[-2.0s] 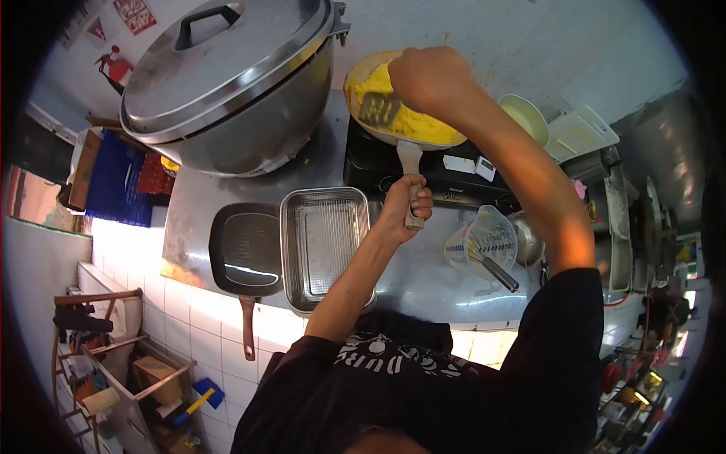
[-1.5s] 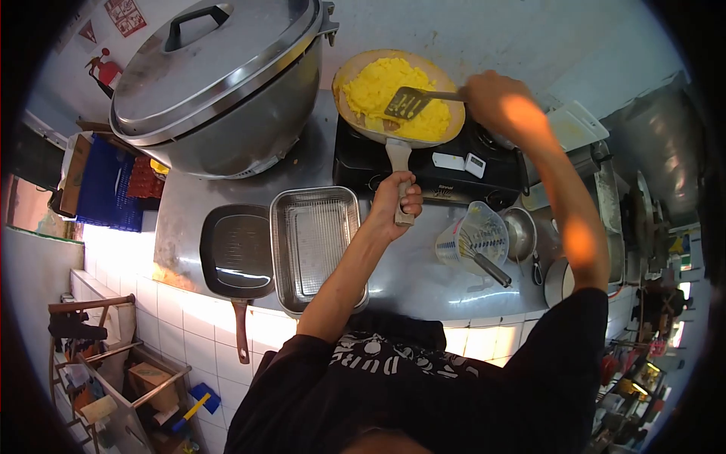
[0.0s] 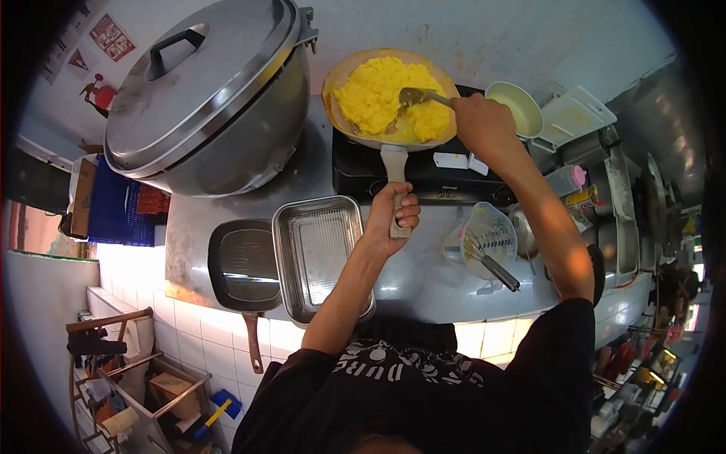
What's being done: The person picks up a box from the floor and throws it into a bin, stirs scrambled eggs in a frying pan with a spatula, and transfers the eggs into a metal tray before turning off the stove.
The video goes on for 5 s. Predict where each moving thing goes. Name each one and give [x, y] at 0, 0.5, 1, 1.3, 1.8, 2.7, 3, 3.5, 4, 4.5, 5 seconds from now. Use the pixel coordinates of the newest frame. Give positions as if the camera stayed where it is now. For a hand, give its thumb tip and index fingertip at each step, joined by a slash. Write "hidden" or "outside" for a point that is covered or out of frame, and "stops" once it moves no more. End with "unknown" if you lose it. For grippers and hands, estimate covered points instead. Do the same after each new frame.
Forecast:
grey slotted spatula: [429, 96] [408, 92] [380, 111] [388, 88] [439, 117] [421, 112] [443, 96] [441, 90] [451, 86] [444, 97] [449, 82]
right hand: [467, 115]/[462, 110] [442, 112]/[444, 114] [404, 142]/[404, 143] [416, 100]/[417, 101] [483, 114]/[480, 111] [457, 126]/[461, 127] [500, 97]/[486, 91] [481, 103]/[477, 99] [464, 75]/[463, 70] [466, 114]/[463, 112] [496, 119]/[494, 110]

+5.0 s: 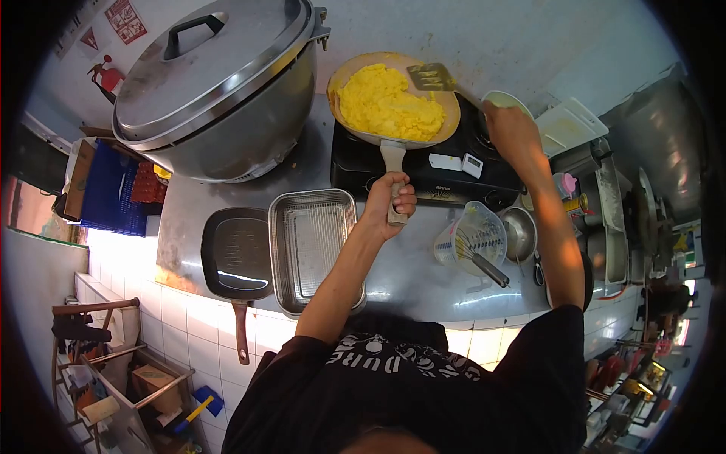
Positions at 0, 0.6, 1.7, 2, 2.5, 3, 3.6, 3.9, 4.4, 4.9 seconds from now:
grey slotted spatula: [448, 84] [415, 88] [441, 112] [420, 108] [435, 110] [459, 115] [462, 114] [442, 91] [448, 92] [437, 85]
right hand: [490, 120]/[488, 111] [443, 97]/[436, 90] [495, 149]/[480, 124] [463, 139]/[447, 122] [480, 133]/[471, 120] [491, 117]/[492, 115] [497, 118]/[497, 116] [475, 108]/[475, 106] [476, 99]/[478, 101] [486, 106]/[471, 94]

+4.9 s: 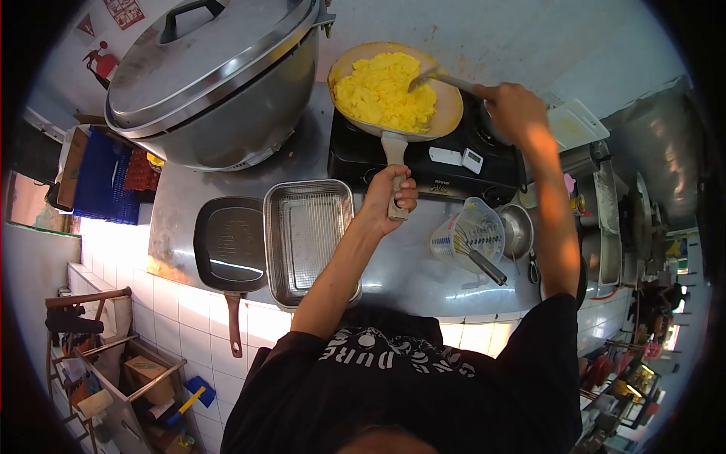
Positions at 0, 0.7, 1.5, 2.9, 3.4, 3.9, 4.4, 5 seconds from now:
grey slotted spatula: [445, 78] [448, 91] [413, 103] [364, 94] [365, 99] [364, 69] [452, 57] [439, 88]
right hand: [494, 103]/[479, 90] [490, 105]/[489, 103] [447, 123]/[445, 120] [386, 122]/[386, 122] [400, 110]/[402, 104] [383, 78]/[384, 72] [485, 58]/[485, 55] [462, 103]/[459, 97]

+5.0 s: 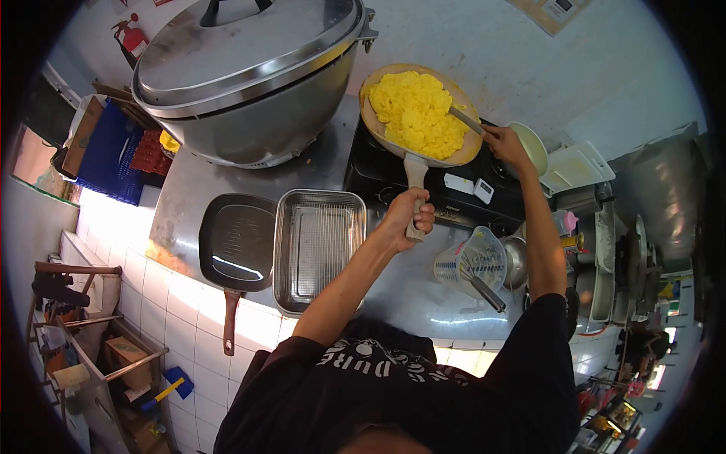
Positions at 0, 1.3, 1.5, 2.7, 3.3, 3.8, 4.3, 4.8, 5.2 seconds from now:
grey slotted spatula: [464, 118] [437, 100] [434, 103] [443, 127] [424, 107] [398, 117] [443, 119] [458, 115] [448, 149]
right hand: [483, 135]/[481, 129] [470, 109]/[465, 101] [490, 124]/[482, 112] [480, 164]/[471, 147] [449, 137]/[449, 134] [427, 140]/[428, 138] [495, 126]/[489, 122] [490, 145]/[486, 138] [491, 173]/[483, 162]

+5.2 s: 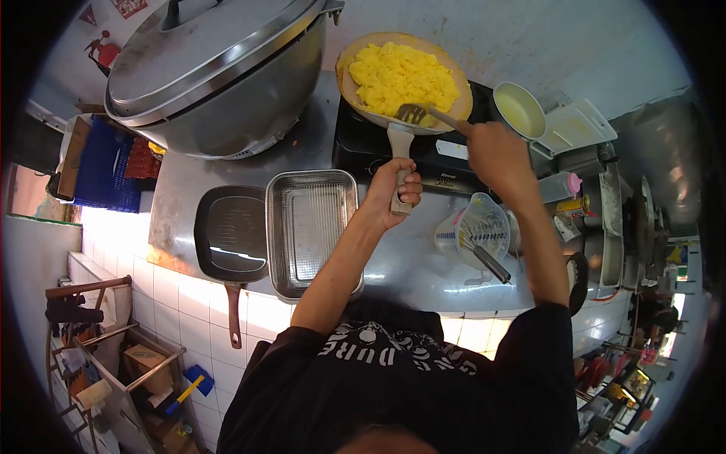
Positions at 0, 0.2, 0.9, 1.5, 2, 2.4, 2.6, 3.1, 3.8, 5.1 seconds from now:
grey slotted spatula: [430, 113] [425, 80] [397, 75] [398, 66] [448, 79] [437, 111] [414, 81] [458, 102] [473, 64] [462, 119]
right hand: [481, 135]/[471, 124] [464, 113]/[458, 105] [434, 99]/[434, 100] [457, 78]/[447, 75] [488, 107]/[483, 96] [491, 140]/[481, 125] [448, 112]/[448, 112] [502, 108]/[512, 112] [494, 58]/[493, 55] [516, 148]/[514, 131]

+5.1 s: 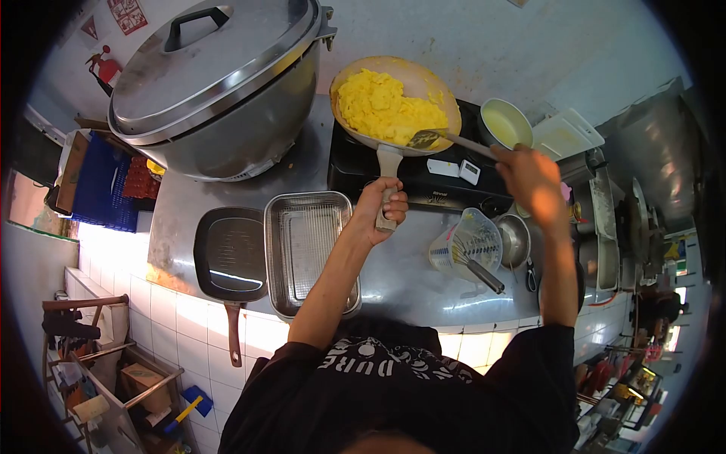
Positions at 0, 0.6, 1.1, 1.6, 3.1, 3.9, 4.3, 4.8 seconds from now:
grey slotted spatula: [449, 137] [459, 125] [429, 122] [433, 113] [368, 125] [422, 63] [433, 82] [420, 94]
right hand: [501, 162]/[498, 146] [498, 141]/[492, 129] [489, 152]/[482, 140] [469, 136]/[472, 136] [410, 146]/[411, 143] [473, 76]/[473, 75] [463, 90]/[461, 83] [467, 111]/[463, 103]

